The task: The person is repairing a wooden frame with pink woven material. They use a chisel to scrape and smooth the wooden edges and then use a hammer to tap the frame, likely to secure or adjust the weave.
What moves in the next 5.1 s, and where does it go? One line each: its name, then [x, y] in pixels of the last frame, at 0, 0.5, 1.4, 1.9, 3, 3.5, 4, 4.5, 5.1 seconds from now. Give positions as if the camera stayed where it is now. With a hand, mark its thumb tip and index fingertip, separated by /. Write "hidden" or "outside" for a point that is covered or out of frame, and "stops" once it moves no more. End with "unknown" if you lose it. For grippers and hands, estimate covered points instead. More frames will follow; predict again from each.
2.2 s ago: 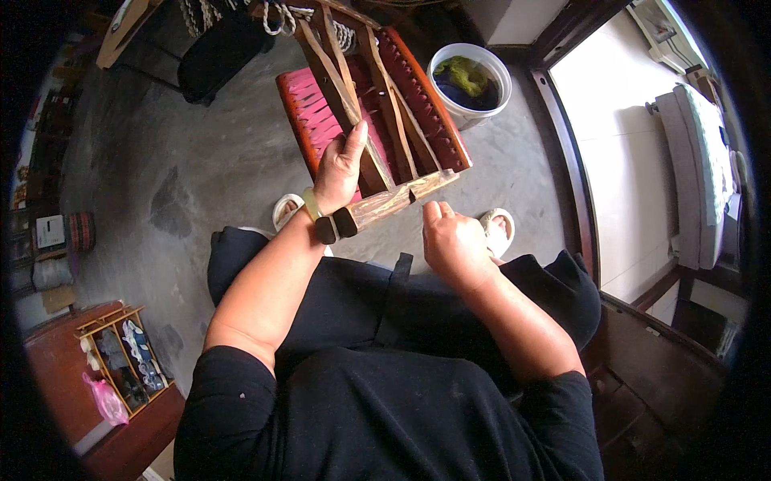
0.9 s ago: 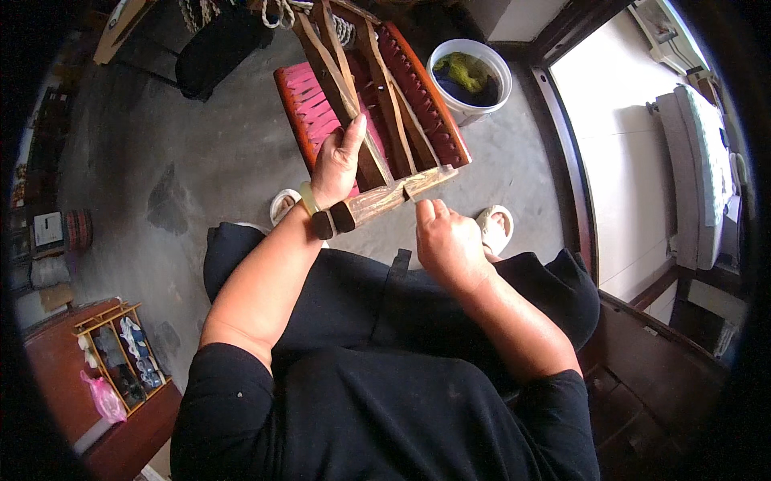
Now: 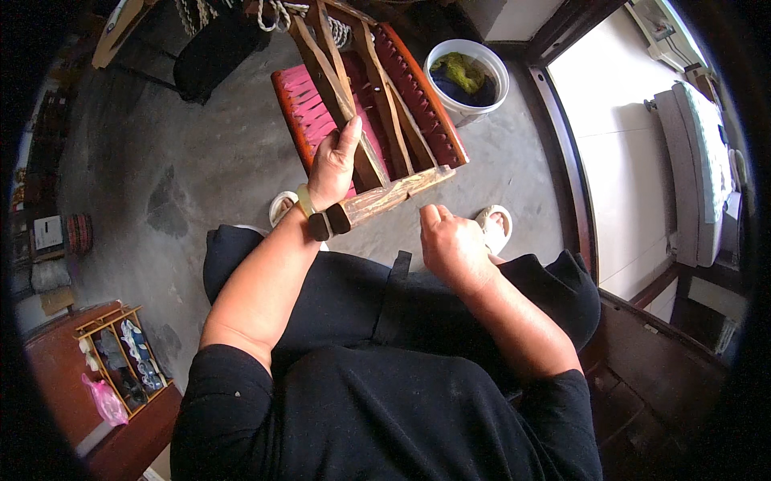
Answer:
wooden folding stool frame with white rope: [355, 108] [354, 108] [346, 119] [346, 120] [351, 120] stops
black and yellow utility knife: [428, 219] [425, 217] [431, 221] [439, 220] [446, 221] [460, 234] [452, 230] [447, 231] [455, 215]
left hand: [352, 119]/[364, 132] [348, 121]/[364, 136] [320, 148]/[333, 157] [392, 207]/[394, 160] [363, 210]/[364, 194] [385, 212]/[381, 189] [396, 211]/[384, 190] stops
right hand: [433, 233]/[433, 225] [428, 230]/[430, 223] [425, 226]/[426, 218] [429, 210]/[434, 212] [432, 207]/[440, 208] [443, 204]/[447, 217] [438, 194]/[437, 212] [433, 198]/[433, 213] [447, 206]/[449, 202]

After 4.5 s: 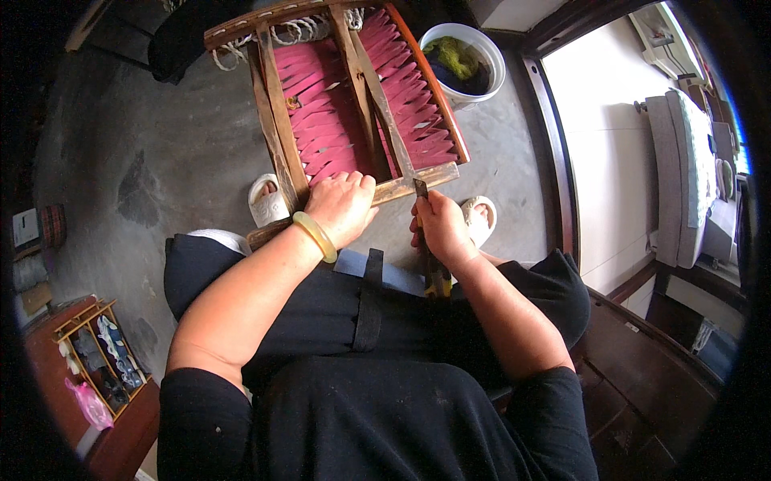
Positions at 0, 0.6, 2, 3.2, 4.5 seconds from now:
black and yellow utility knife: [430, 234] [441, 217] [447, 215] [439, 213] [438, 216]
right hand: [417, 197]/[416, 213] [431, 208]/[434, 203] [440, 204]/[443, 201] [431, 205]/[433, 199] [432, 209]/[435, 206]

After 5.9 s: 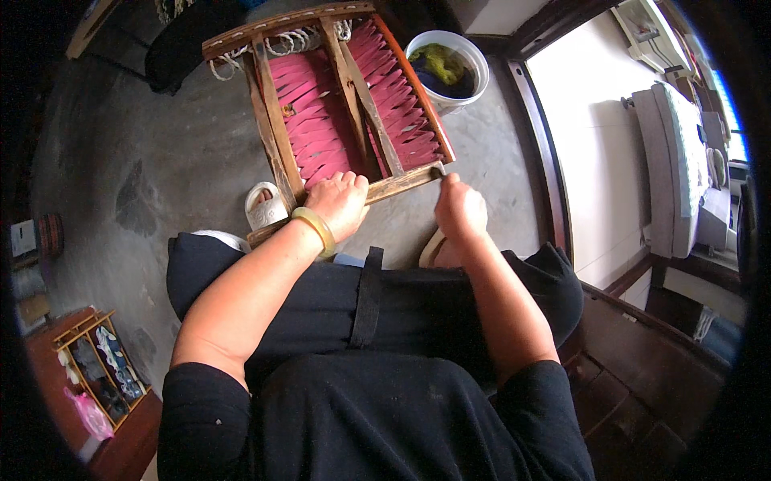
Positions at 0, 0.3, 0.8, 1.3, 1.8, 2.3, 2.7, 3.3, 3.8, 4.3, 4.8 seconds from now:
black and yellow utility knife: [455, 204] [445, 212] [445, 211] [438, 213] [437, 215] [447, 212] [463, 211] [455, 211] [459, 208] stops
right hand: [449, 191]/[452, 191] [438, 199]/[440, 198] [440, 202]/[442, 199] [434, 206]/[436, 203] [430, 209]/[434, 205] [438, 204]/[442, 202] [453, 196]/[458, 200] [448, 202]/[452, 201] [454, 197]/[455, 196] stops

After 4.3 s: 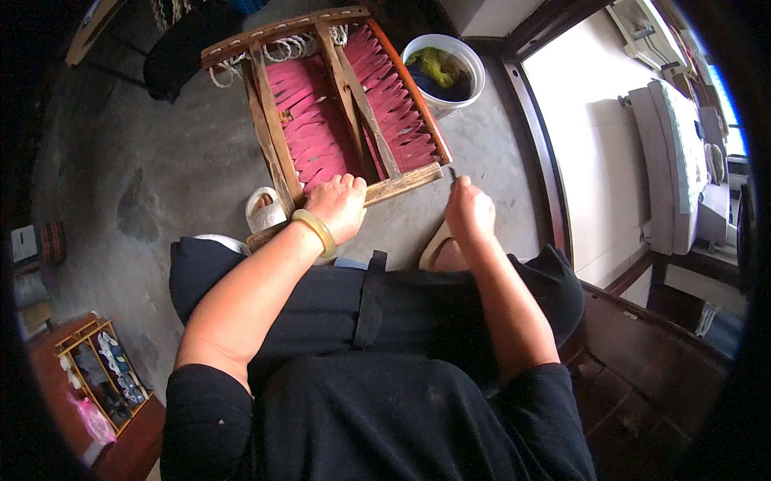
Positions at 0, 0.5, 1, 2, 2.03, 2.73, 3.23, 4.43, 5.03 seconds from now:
black and yellow utility knife: [465, 206] [459, 207] [456, 208] [438, 215] [434, 217] [399, 231] [362, 249] [349, 264] [364, 256]
left hand: [362, 207]/[353, 190] [361, 206]/[354, 191] [362, 209]/[354, 192] [327, 229]/[324, 195] [325, 230]/[323, 197] [310, 239]/[312, 199] [304, 238]/[312, 195] [312, 232]/[319, 196] [309, 229]/[316, 201]
right hand: [458, 192]/[460, 193] [453, 195]/[455, 195] [452, 195]/[453, 196] [422, 200]/[429, 204] [419, 203]/[425, 206] [385, 223]/[390, 222] [339, 234]/[342, 244] [328, 229]/[323, 253] [348, 217]/[346, 240]

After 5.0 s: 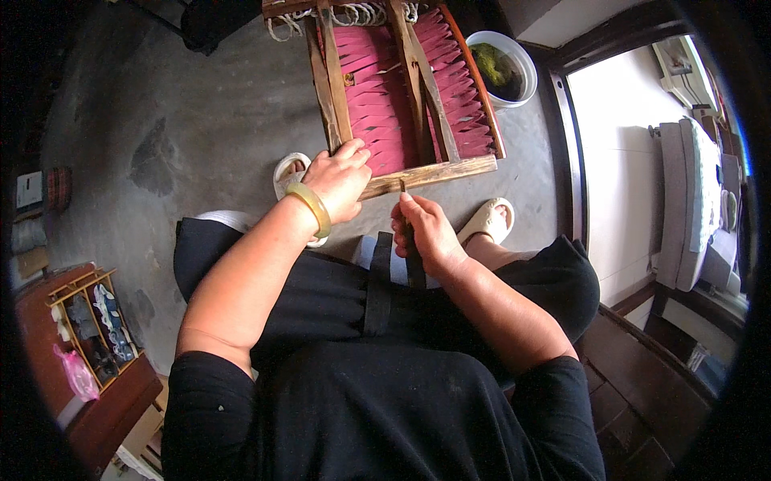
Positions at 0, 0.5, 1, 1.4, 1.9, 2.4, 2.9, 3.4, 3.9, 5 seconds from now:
black and yellow utility knife: [411, 236] [395, 243] [401, 242] [399, 243] [404, 241] [411, 239] [422, 236] [426, 236] [429, 236] [447, 229]
right hand: [401, 193]/[394, 217] [379, 204]/[376, 228] [387, 201]/[383, 225] [384, 203]/[382, 227] [393, 200]/[390, 225] [402, 199]/[397, 223] [412, 194]/[407, 217] [418, 193]/[412, 217] [419, 192]/[414, 214] [444, 181]/[435, 203]

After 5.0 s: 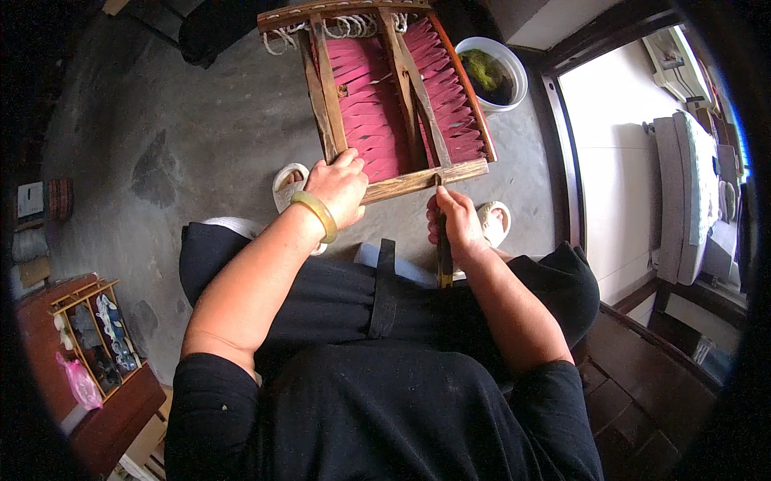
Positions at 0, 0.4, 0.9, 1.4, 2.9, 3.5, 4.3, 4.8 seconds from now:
black and yellow utility knife: [442, 233] [445, 236] [438, 237] [436, 239] [446, 229] [427, 241] [413, 229] [414, 230]
left hand: [358, 208]/[355, 186] [357, 207]/[356, 185] [357, 206]/[355, 186] [357, 205]/[356, 185] [325, 154]/[339, 125] [319, 168]/[326, 144] [337, 210]/[320, 180] [339, 209]/[320, 184]
right hand: [437, 187]/[430, 208] [436, 191]/[433, 212] [427, 195]/[425, 217] [425, 197]/[422, 218] [438, 184]/[432, 204] [404, 198]/[405, 215] [378, 222]/[388, 207] [379, 228]/[387, 211]

